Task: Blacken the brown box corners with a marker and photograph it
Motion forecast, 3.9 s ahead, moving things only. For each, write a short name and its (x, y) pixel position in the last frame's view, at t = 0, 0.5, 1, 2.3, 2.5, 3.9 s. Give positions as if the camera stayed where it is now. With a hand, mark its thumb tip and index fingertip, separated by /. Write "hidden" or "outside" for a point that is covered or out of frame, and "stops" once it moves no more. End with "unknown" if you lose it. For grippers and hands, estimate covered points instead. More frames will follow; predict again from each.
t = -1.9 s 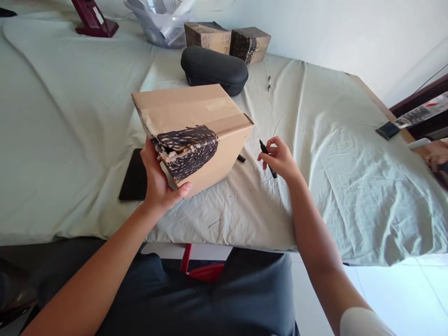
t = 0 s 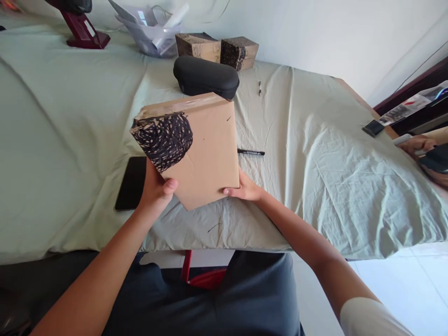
large cardboard box with blackened corner: (193, 149) (207, 143) (210, 143) (212, 143) (212, 143) (220, 148)
black smartphone in clear case: (132, 183) (137, 183) (136, 186) (118, 166) (126, 163) (131, 178)
left hand: (177, 179)/(172, 144) (157, 167)/(127, 161) (154, 179)/(129, 166) (165, 185)/(62, 131) (164, 183)/(81, 132) (189, 196)/(182, 150)
right hand: (226, 192)/(223, 146) (223, 186)/(229, 144) (223, 185)/(228, 144) (221, 195)/(231, 144) (221, 194)/(229, 145) (257, 171)/(239, 150)

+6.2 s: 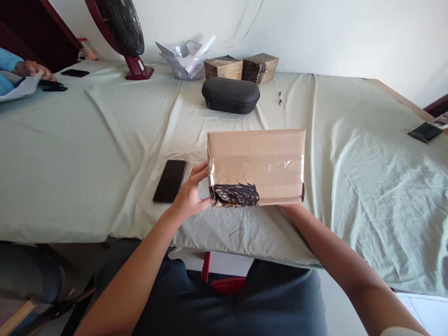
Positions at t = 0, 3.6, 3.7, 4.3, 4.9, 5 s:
large cardboard box with blackened corner: (256, 168) (242, 161) (242, 161) (240, 161) (234, 163) (233, 162)

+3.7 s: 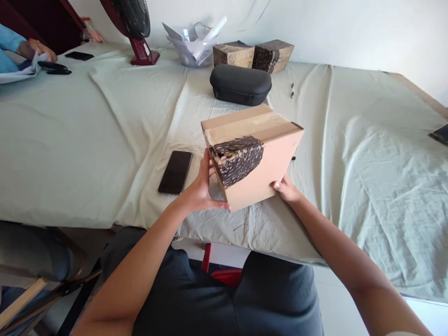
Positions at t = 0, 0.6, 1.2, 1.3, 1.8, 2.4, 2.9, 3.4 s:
large cardboard box with blackened corner: (251, 155) (249, 155) (243, 157) (241, 156) (238, 157) stops
black marker: (294, 159) (294, 159) (294, 159) (294, 159) (277, 163) (275, 163) (280, 168) (283, 168)
left hand: (231, 212)/(208, 149) (226, 187)/(212, 147) (219, 175)/(213, 146) (221, 174)/(211, 146) (216, 169)/(216, 151) stops
right hand: (275, 180)/(259, 160) (279, 169)/(254, 171) (276, 179)/(253, 156) (274, 175)/(254, 154) (274, 164)/(268, 157) (270, 163)/(267, 164) (270, 165)/(278, 177) (271, 169)/(288, 179)

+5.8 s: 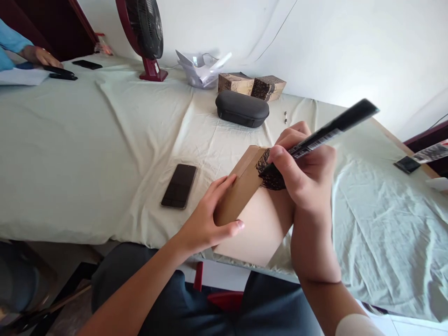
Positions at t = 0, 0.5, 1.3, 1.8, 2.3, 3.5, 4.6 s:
large cardboard box with blackened corner: (253, 207) (254, 211) (227, 169) (232, 174) (232, 172) (234, 174) (237, 170)
black marker: (322, 136) (293, 133) (308, 167) (271, 209) (266, 202) (259, 177) (276, 176)
black marker cap: hidden hidden (258, 184) (258, 184) (259, 184) (256, 175) (282, 166)
left hand: (244, 221)/(238, 175) (242, 219)/(237, 177) (205, 173)/(210, 167) (212, 178)/(216, 172) (208, 175)/(214, 169) (214, 180)/(218, 170) (213, 179)/(218, 166)
right hand: (272, 144)/(272, 166) (262, 139)/(266, 163) (292, 173)/(292, 161) (266, 206)/(260, 211) (262, 204)/(261, 207) (255, 178)/(257, 182) (276, 172)/(274, 178)

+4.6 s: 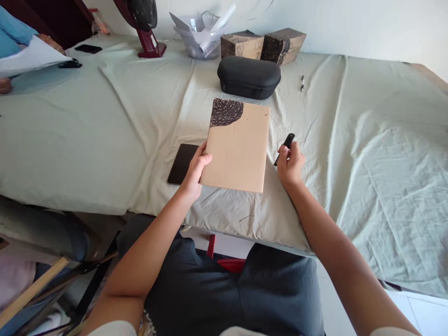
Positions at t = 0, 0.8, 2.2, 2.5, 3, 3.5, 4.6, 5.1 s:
black marker: (283, 150) hidden (281, 163) stops
black marker cap: (290, 139) hidden (272, 147) (272, 147) (272, 147) (272, 147) (272, 147) hidden
black smartphone in clear case: (182, 163) (182, 163) (168, 146) (173, 148) (181, 152) (180, 155) (181, 156) (170, 162)
left hand: (210, 155)/(217, 142) (215, 160)/(213, 137) (181, 145)/(153, 119) (192, 153)/(151, 115) (198, 155)/(161, 117) (189, 157)/(168, 142) (188, 154)/(174, 147) (200, 148)/(198, 141)
right hand: (282, 146)/(281, 153) (271, 153)/(261, 138) (250, 179)/(261, 139) (250, 179)/(261, 139) (250, 179)/(261, 139) (251, 179)/(261, 139) (251, 178)/(261, 139) (257, 173)/(262, 139)

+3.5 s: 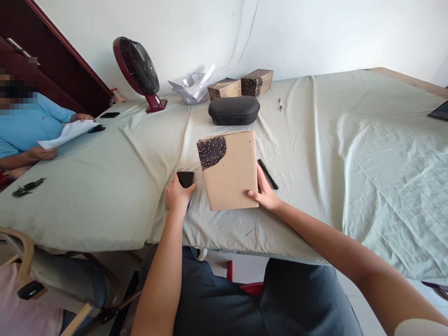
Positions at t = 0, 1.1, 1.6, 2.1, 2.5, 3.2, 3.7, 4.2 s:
large cardboard box with blackened corner: (229, 171) (230, 171) (234, 168) (239, 162) (240, 161) (237, 158) stops
black smartphone in clear case: (186, 184) (187, 184) (178, 192) (184, 190) stops
left hand: (194, 184)/(175, 175) (193, 182)/(180, 178) (202, 175)/(199, 169) (214, 177)/(219, 167) stops
right hand: (247, 193)/(250, 158) (247, 193)/(251, 158) (251, 187)/(251, 158) (265, 172)/(250, 160) (267, 170)/(254, 160) stops

